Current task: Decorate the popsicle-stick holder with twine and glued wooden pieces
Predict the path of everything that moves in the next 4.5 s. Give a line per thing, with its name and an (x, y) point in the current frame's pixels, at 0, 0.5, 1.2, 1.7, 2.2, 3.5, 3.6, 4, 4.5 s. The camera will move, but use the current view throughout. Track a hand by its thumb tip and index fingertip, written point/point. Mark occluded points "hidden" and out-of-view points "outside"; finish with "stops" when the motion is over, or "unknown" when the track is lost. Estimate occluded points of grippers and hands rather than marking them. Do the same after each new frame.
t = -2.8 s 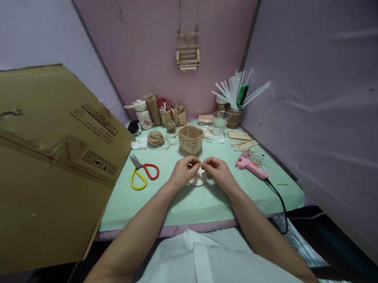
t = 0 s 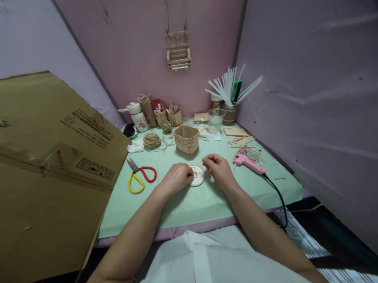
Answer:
short thin wooden piece: (203, 161) (197, 163) (198, 163) (211, 159) (213, 158) (202, 166) stops
left hand: (190, 177)/(193, 181) (196, 163)/(194, 163) (197, 164)/(196, 165) (200, 163)/(202, 163) (203, 159)/(206, 161) (201, 166)/(199, 164) (202, 166)/(200, 165) (203, 165)/(199, 162) (203, 164)/(198, 162)
right hand: (202, 159)/(204, 162) (198, 162)/(200, 165) (198, 162)/(200, 165) (212, 155)/(213, 158) (213, 154)/(215, 157) (203, 165)/(203, 168) stops

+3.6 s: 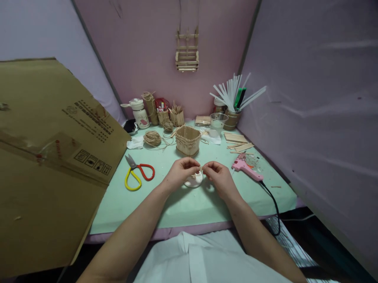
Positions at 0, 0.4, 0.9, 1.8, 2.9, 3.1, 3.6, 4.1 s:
short thin wooden piece: (201, 168) (202, 169) (202, 169) (206, 187) hidden hidden (206, 189) (206, 189)
right hand: (202, 167)/(203, 170) (202, 167)/(203, 170) (203, 166)/(204, 168) (208, 185)/(206, 189) (207, 172)/(206, 176) (207, 174)/(207, 178) (213, 185)/(220, 199) (243, 174)/(248, 169)

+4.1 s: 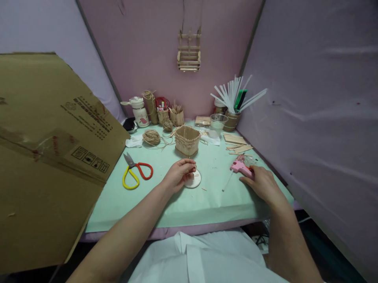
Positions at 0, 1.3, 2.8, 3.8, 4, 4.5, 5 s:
pink hot glue gun: (242, 167) (236, 164) (225, 170) (237, 165) (238, 167) (240, 170) (240, 170)
left hand: (196, 165)/(194, 163) (196, 162)/(191, 157) (196, 162)/(192, 157) (193, 160)/(189, 156) (194, 160)/(188, 156) (196, 164)/(190, 159) (196, 164)/(191, 159)
right hand: (241, 175)/(247, 171) (239, 166)/(229, 173) (229, 172)/(223, 183) (238, 170)/(233, 169) (238, 170)/(240, 164) (208, 184)/(206, 187) (205, 187)/(202, 190)

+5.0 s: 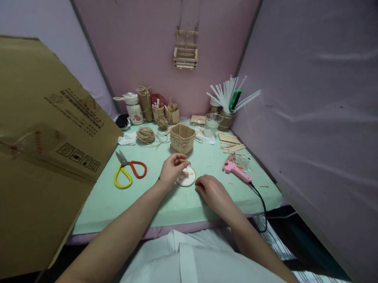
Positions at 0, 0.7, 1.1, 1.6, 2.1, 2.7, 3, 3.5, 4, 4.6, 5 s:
short thin wooden piece: (196, 186) (199, 165) (195, 165) (193, 167) (193, 167) (193, 167) (193, 167) (193, 165) (193, 165) (197, 166) (197, 166)
short thin wooden piece: (189, 163) (190, 165) (192, 166) (191, 167) (191, 167) (191, 167) (191, 167) (190, 165) (190, 165) (196, 167) (196, 167)
left hand: (191, 162)/(186, 158) (193, 163)/(187, 159) (193, 165)/(187, 160) (193, 166)/(187, 160) (193, 167)/(187, 160) (193, 167)/(187, 160) (193, 167)/(187, 161) (195, 163)/(186, 160) (195, 164)/(187, 162) (200, 170)/(195, 164) (200, 168)/(194, 164)
right hand: (199, 185)/(197, 188) (200, 165)/(198, 165) (197, 165)/(195, 165) (195, 166)/(194, 167) (195, 166)/(194, 167) (194, 166)/(194, 167) (194, 166)/(194, 167) (228, 164)/(224, 164) (229, 186)/(228, 188) (197, 161)/(201, 158) (199, 155)/(201, 156)

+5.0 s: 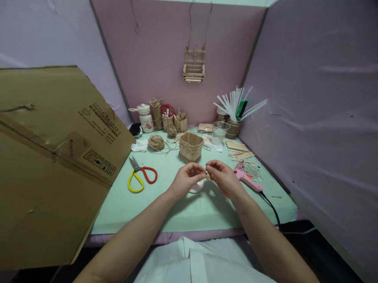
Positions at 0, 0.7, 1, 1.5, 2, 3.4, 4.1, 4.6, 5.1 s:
pink hot glue gun: (246, 178) (246, 178) (246, 178) (246, 178) (246, 178) (246, 178) (246, 178) (243, 176) (254, 165)
short thin wooden piece: (207, 173) (192, 176) (192, 174) (194, 159) (196, 159) (195, 161) (191, 160) hidden hidden
short thin wooden piece: (205, 174) (191, 176) (190, 174) (192, 159) (193, 160) (193, 161) (190, 161) hidden hidden
left hand: (209, 175)/(203, 171) (192, 175)/(190, 169) (195, 174)/(192, 169) (194, 159)/(189, 156) (197, 160)/(196, 162) (195, 161)/(194, 163) (193, 159)/(191, 160) (181, 168)/(178, 172) (183, 169)/(178, 173)

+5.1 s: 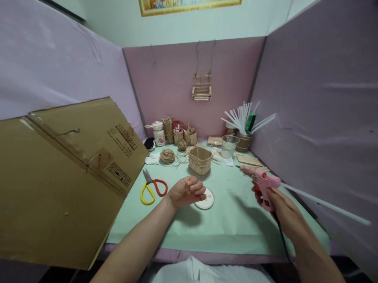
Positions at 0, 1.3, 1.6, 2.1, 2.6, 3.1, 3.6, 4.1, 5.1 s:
pink hot glue gun: (263, 182) (231, 197) (232, 197) (232, 197) (252, 184) (261, 198) (267, 202) stops
short thin wooden piece: hidden hidden hidden hidden hidden hidden (213, 191) (216, 196) (217, 161)
short thin wooden piece: hidden hidden hidden hidden hidden hidden (211, 190) (215, 195) (215, 160)
left hand: (191, 182)/(187, 186) (203, 190)/(195, 191) (203, 191)/(195, 192) (201, 192)/(195, 192) (199, 193)/(194, 192) (208, 187)/(205, 191) (208, 188)/(210, 190) (211, 194)/(215, 192) (203, 149)/(200, 156)
right hand: (263, 186)/(253, 188) (235, 202)/(222, 208) (236, 203)/(225, 210) (235, 202)/(225, 210) (251, 191)/(242, 191) (267, 199)/(264, 190) (215, 186)/(218, 195) (217, 193)/(221, 201) (218, 160)/(218, 166)

